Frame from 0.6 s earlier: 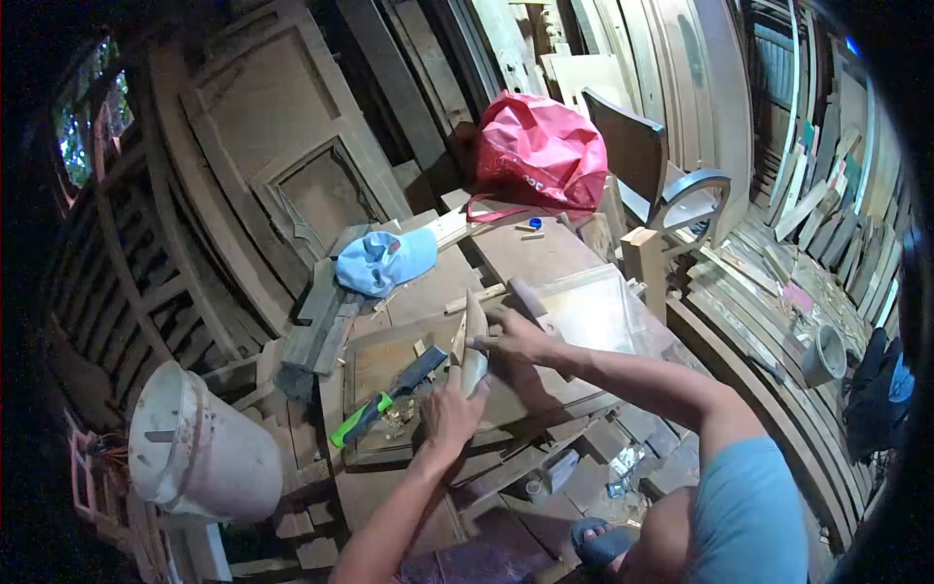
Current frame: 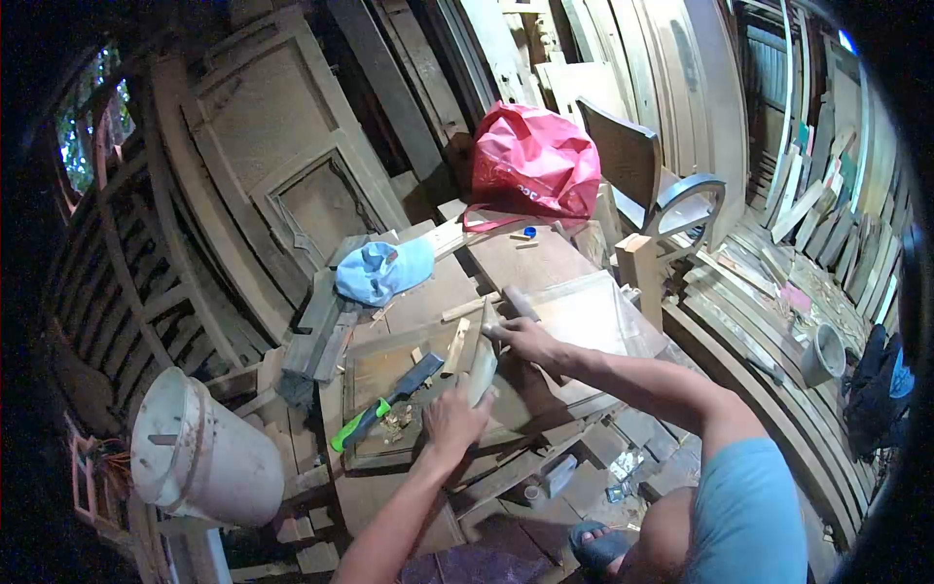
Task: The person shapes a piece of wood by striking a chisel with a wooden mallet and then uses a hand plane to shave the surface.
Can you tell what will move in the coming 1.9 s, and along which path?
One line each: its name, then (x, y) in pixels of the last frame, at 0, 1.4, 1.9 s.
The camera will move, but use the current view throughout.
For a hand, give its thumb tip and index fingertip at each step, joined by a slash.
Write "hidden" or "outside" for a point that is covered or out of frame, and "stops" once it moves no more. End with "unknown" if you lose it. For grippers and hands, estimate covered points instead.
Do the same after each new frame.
curved wooden piece: (483, 355) (423, 324) (429, 321)
left hand: (491, 390)/(468, 386) (449, 350)/(453, 355) (445, 352)/(452, 358)
right hand: (483, 331)/(489, 339) (475, 373)/(456, 368) (469, 397)/(460, 364)

